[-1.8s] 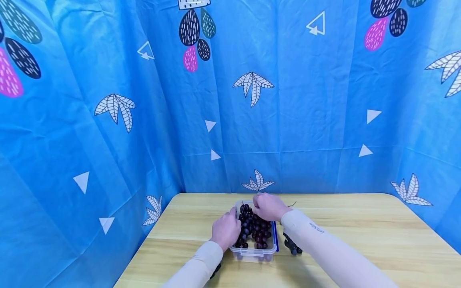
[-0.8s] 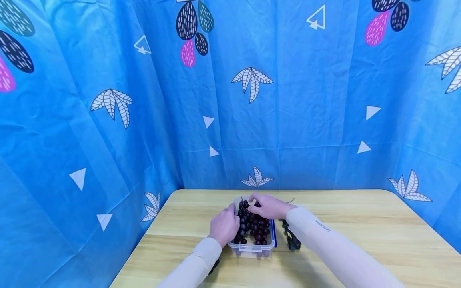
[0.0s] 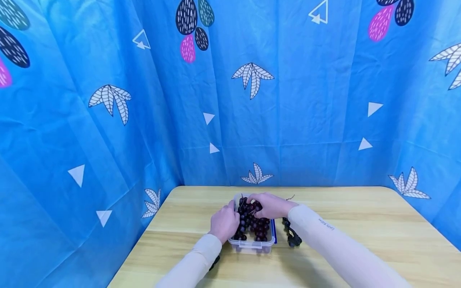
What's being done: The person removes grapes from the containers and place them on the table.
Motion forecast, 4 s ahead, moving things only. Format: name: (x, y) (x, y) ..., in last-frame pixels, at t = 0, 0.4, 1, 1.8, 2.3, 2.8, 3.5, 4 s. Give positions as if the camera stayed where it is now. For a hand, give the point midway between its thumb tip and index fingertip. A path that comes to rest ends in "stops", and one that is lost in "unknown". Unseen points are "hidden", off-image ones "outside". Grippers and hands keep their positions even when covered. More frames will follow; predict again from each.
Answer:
red grape bunch: (260, 222) (260, 220) (260, 219) (270, 209) (284, 205) (304, 207) (323, 216) (332, 224)
right hand: (247, 210) (249, 212) (250, 213) (262, 198) (279, 193) (296, 195) (317, 206) (323, 213)

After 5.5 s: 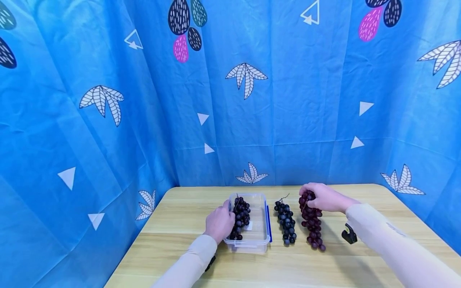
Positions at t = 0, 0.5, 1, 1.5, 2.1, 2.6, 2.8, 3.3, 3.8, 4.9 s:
right hand: (302, 201) (300, 198) (297, 196) (297, 195) (298, 195) (303, 201) (302, 205) (302, 204) (301, 201) (263, 194)

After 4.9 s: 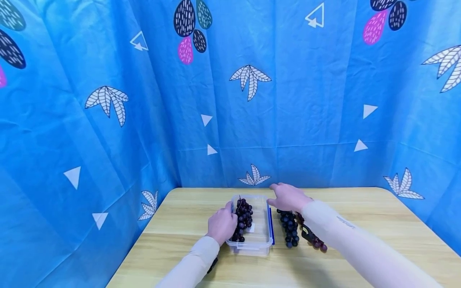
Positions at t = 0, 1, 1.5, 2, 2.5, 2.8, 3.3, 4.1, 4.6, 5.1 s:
right hand: (266, 195) (242, 200) (241, 206) (237, 205) (236, 206) (235, 205) (234, 210) (239, 207) (241, 206) (243, 203)

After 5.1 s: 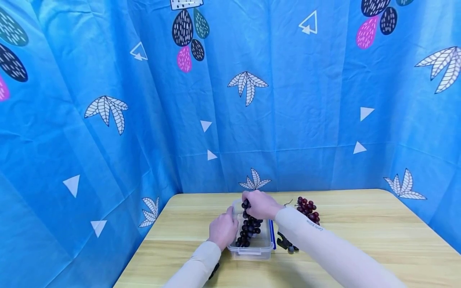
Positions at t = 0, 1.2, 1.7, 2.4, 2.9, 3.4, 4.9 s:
dark purple grape bunch: (250, 222) (262, 212) (268, 204) (288, 199) (310, 202) (331, 211) (356, 230)
right hand: (243, 207) (254, 195) (262, 189) (280, 182) (303, 184) (323, 193) (345, 210)

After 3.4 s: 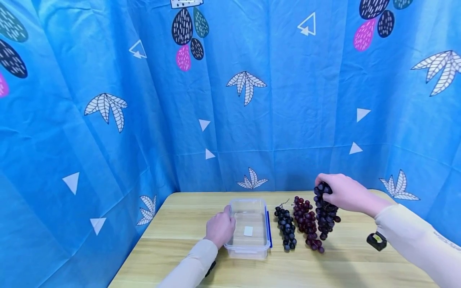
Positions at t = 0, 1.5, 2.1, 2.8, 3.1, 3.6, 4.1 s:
dark purple grape bunch: (326, 210) (350, 229) (341, 226) (336, 224) (334, 224) stops
right hand: (318, 192) (340, 209) (334, 206) (327, 202) (324, 201) (319, 201) (316, 202)

